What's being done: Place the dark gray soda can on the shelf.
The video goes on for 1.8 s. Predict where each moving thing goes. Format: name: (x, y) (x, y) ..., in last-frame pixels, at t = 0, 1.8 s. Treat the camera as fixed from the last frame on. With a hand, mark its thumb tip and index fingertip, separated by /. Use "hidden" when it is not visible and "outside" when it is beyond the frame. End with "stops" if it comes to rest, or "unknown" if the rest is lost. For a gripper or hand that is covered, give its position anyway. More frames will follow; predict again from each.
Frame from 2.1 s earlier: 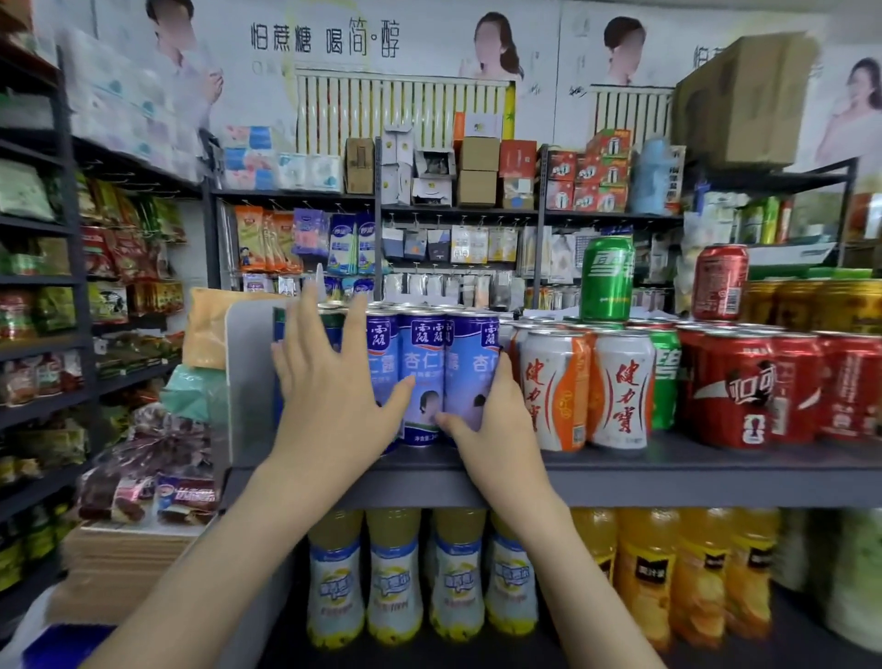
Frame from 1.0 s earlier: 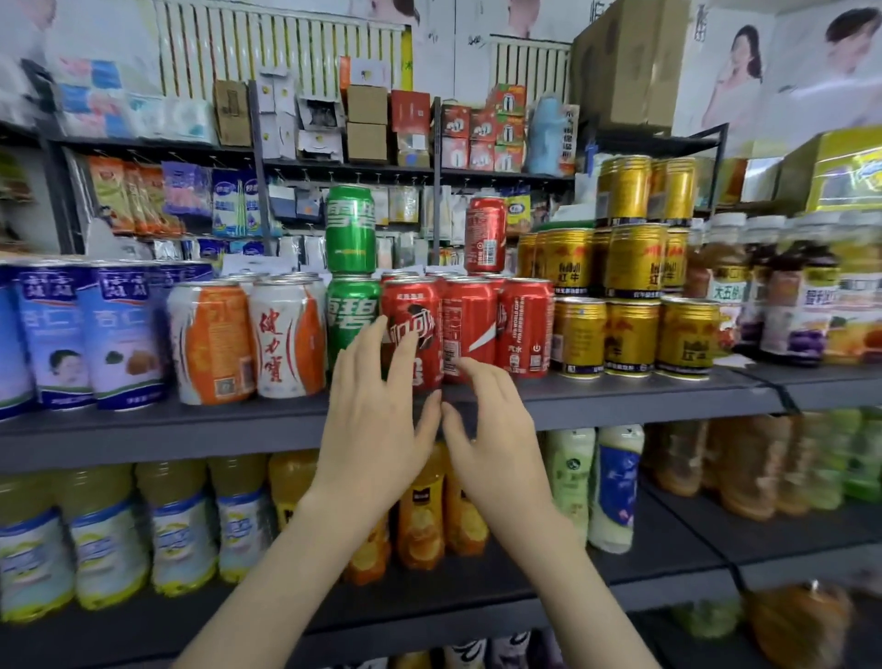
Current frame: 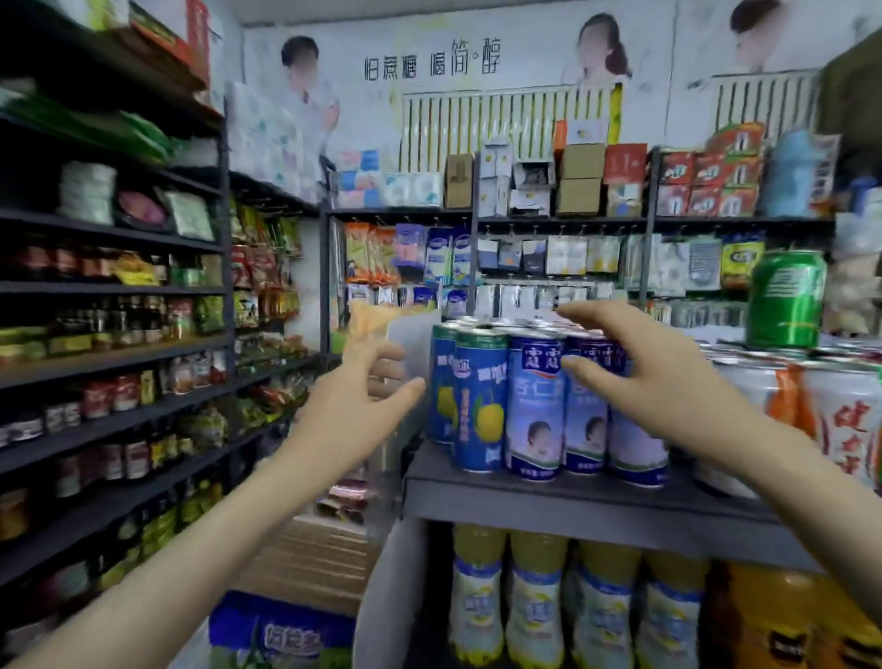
blue and green pear drink can: (478, 400) (440, 390)
light blue almond milk can: (535, 404) (501, 400)
left hand: (421, 376)/(411, 353) (457, 370)/(441, 295)
right hand: (560, 354)/(551, 303) (502, 359)/(493, 329)

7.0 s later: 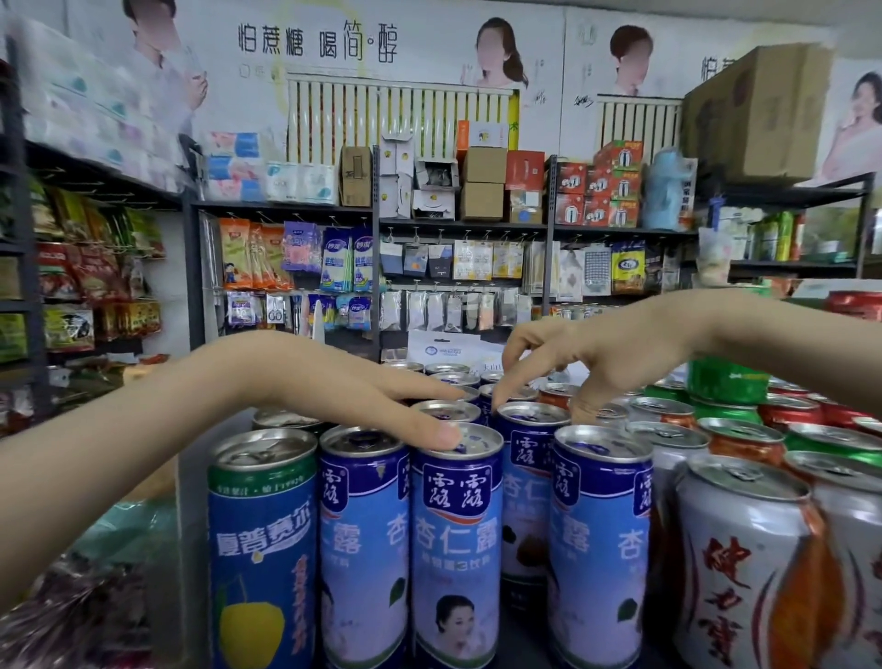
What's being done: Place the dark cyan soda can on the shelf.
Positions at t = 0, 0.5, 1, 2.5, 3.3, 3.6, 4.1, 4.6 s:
light blue almond milk can: hidden hidden (456, 549) (489, 589) stops
light blue almond milk can: (599, 548) (599, 549) (544, 547) (533, 557) stops
white and orange soda can: (744, 572) (744, 572) (744, 572) (720, 557) (731, 586) (713, 580) (697, 581) (697, 581)
white and orange soda can: (848, 566) (848, 566) (848, 566) (865, 573) (840, 574) (834, 578) (808, 571) (808, 571)
right hand: (570, 429)/(489, 415) (675, 492)/(546, 446) (576, 491)/(492, 432) (855, 624)/(868, 523) (875, 572)/(863, 481) (863, 533)/(855, 491) (780, 447)/(698, 421) (741, 449)/(709, 439)

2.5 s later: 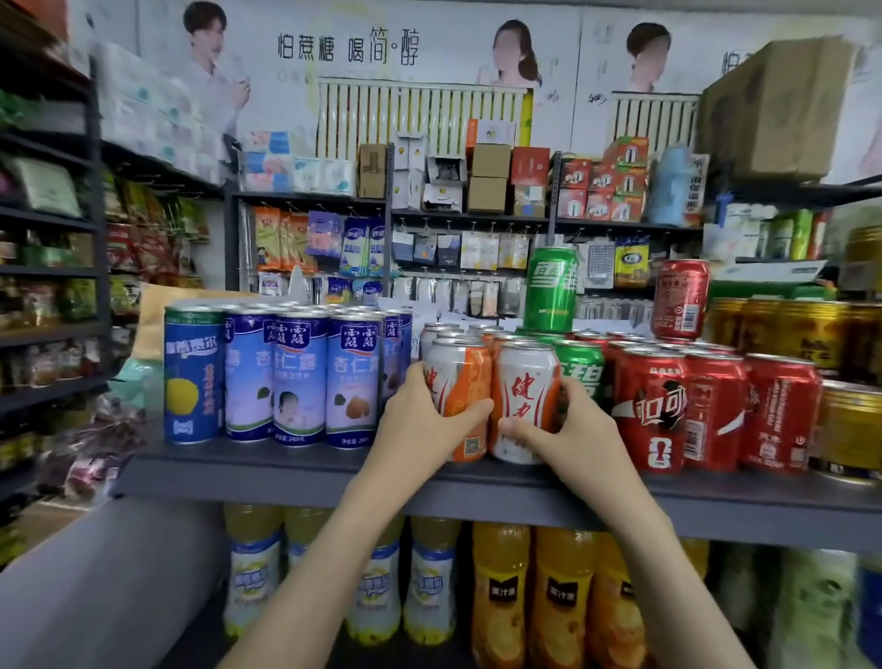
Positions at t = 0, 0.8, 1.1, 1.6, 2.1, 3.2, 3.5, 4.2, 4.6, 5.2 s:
white and orange soda can: (458, 397) (440, 400) (440, 402) (433, 408) stops
white and orange soda can: (525, 401) (512, 402) (507, 403) stops
green Sprite can: (550, 290) (550, 290) (550, 290) (550, 290) (550, 290) (550, 290) (549, 293) (579, 249) (583, 362) (584, 409)
left hand: (493, 400)/(443, 365) (461, 364)/(438, 347) (482, 364)/(443, 334) (447, 345)/(466, 334) (465, 343)/(466, 338) (466, 340)/(460, 333) (496, 313)/(491, 304) (530, 362)/(524, 349) (566, 368)/(560, 310) (570, 364)/(561, 348)
right hand: (499, 419)/(534, 375) (503, 386)/(524, 346) (488, 360)/(520, 352) (520, 342)/(487, 331) (507, 348)/(498, 344) (510, 331)/(479, 309) (546, 250)/(583, 212) (566, 220)/(584, 221) (567, 326)/(582, 306) (586, 341)/(571, 336)

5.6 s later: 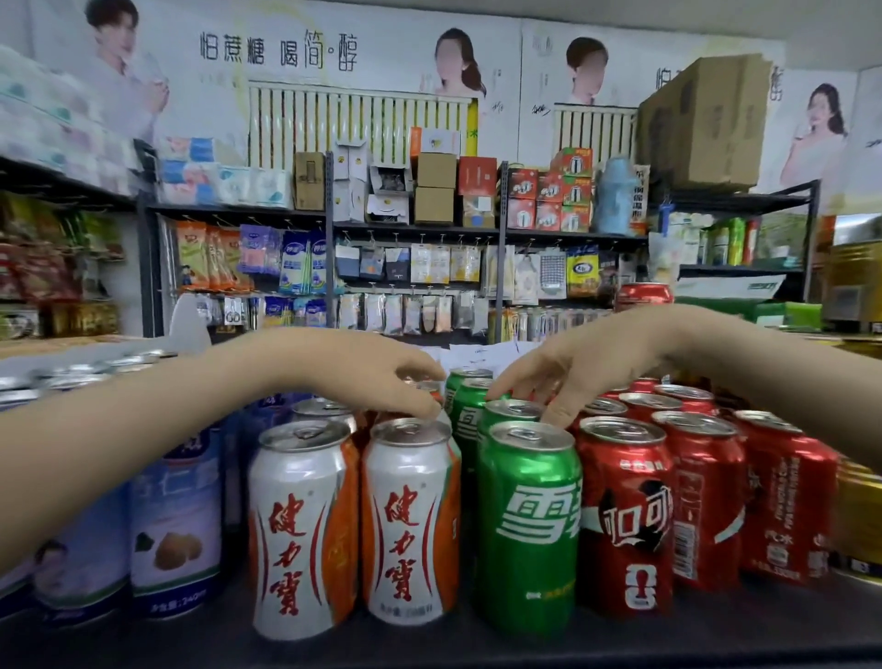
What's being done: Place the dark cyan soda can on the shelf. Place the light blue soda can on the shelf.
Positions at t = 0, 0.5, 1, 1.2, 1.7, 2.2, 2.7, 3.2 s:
green Sprite can: (529, 527) (529, 527) (503, 501) stops
green Sprite can: (510, 421) (486, 427) hidden hidden hidden hidden hidden hidden
red Coca-Cola can: (624, 516) (624, 516) (624, 516) (624, 516) (615, 512) (598, 507) (607, 512) (599, 507)
left hand: (447, 407)/(456, 375) (464, 406)/(450, 400) (504, 463)/(492, 427) (527, 461)/(517, 386) (691, 473)/(621, 419) (666, 467)/(601, 406) (674, 468)/(605, 440) (606, 388)/(595, 384)
right hand: (532, 450)/(487, 414) (496, 410)/(461, 382) (507, 480)/(464, 428) (530, 432)/(500, 370) (715, 455)/(650, 405) (703, 451)/(644, 412) (711, 475)/(655, 432) (688, 366)/(649, 360)

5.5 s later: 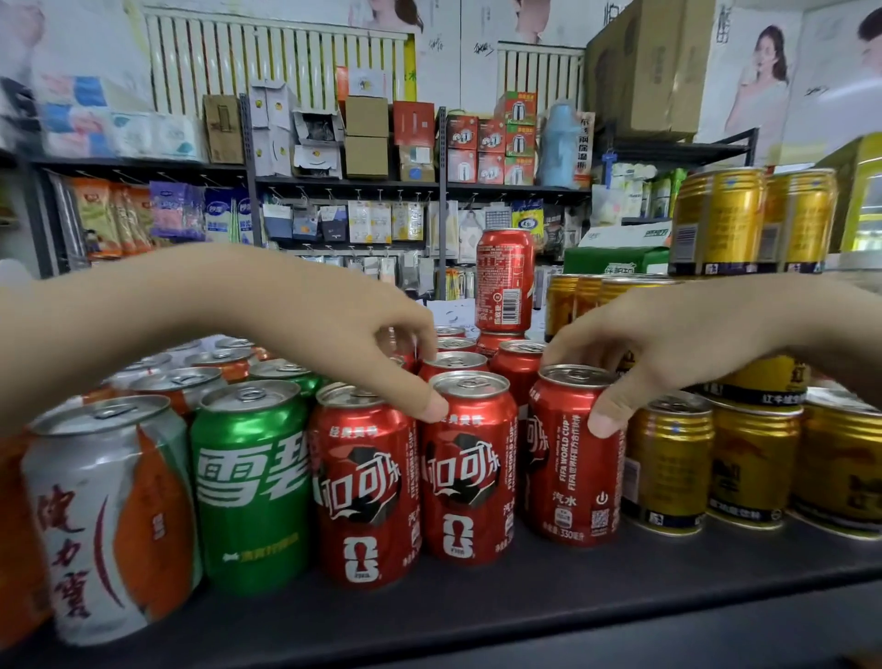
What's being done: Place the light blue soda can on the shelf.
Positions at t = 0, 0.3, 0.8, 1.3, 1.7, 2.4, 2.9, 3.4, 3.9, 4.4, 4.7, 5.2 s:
red Coca-Cola can: (576, 454) (546, 437) (536, 433) (537, 433) (537, 433) (537, 433) hidden hidden hidden hidden hidden hidden
red Coca-Cola can: (504, 281) (504, 281) (504, 281) (509, 281) (504, 284) (609, 319) (571, 474) (566, 458) (570, 452) (566, 452) (571, 455) (526, 454)
left hand: (455, 423)/(447, 378) (493, 401)/(485, 357) (498, 402)/(497, 368) (470, 298)/(458, 291) (455, 310)/(441, 299) (515, 404)/(483, 330) (518, 435)/(505, 358) (519, 463)/(500, 361) (504, 475)/(493, 370) (534, 478)/(507, 361) (558, 508)/(515, 403) (803, 411)/(750, 315)
right hand: (580, 417)/(549, 399) (570, 407)/(499, 360) (570, 385)/(485, 361) (496, 233)/(508, 185) (472, 260)/(502, 252) (568, 271)/(611, 235) (531, 439)/(585, 388) (525, 505)/(597, 416) (531, 512)/(608, 452) (500, 511)/(612, 458) (520, 531)/(600, 445) outside

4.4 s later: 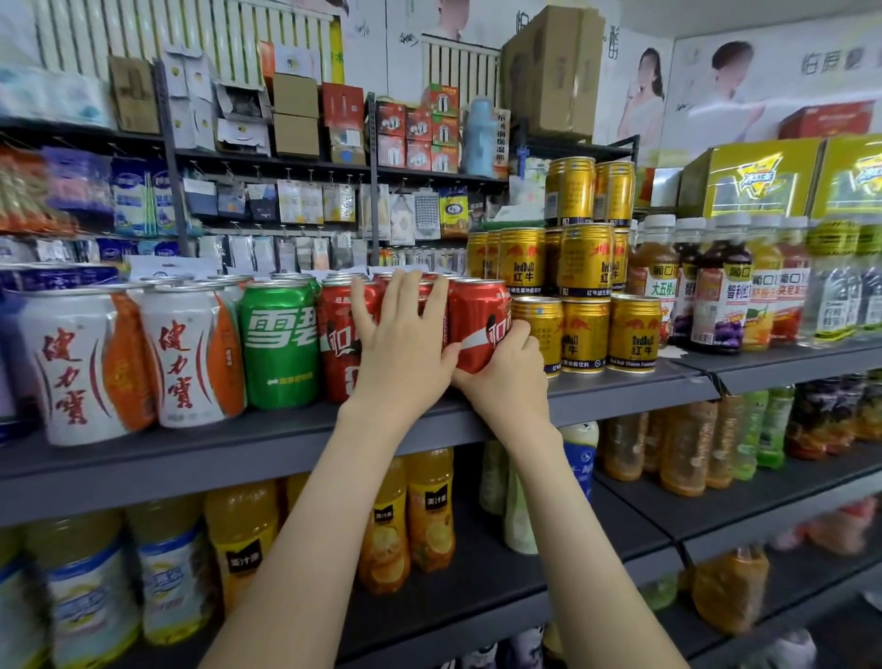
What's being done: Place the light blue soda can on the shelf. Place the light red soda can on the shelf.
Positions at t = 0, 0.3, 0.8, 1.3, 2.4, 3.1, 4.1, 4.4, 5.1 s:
red Coca-Cola can: (478, 331) (481, 331) (455, 334) stops
gold Red Bull can: (571, 190) (571, 190) (571, 190) (571, 190) (620, 130) (583, 236) (550, 261) (552, 261) (558, 260)
gold Red Bull can: (615, 193) (615, 193) (615, 193) (615, 193) (679, 202) (644, 259) (656, 262) stops
left hand: (458, 328)/(440, 261) (472, 347)/(445, 291) (586, 277)/(565, 231) (624, 230)/(564, 205) (642, 130)/(619, 116) (612, 225)/(570, 216) (580, 255)/(521, 230) (582, 263)/(525, 236) (578, 332)/(532, 263)
right hand: (438, 358)/(504, 328) (450, 361)/(497, 321) (638, 300)/(657, 253) (663, 254)/(672, 226) (673, 204)/(659, 192) (633, 283)/(632, 253) (640, 308)/(634, 281) (627, 319)/(645, 276) (613, 351)/(610, 303)

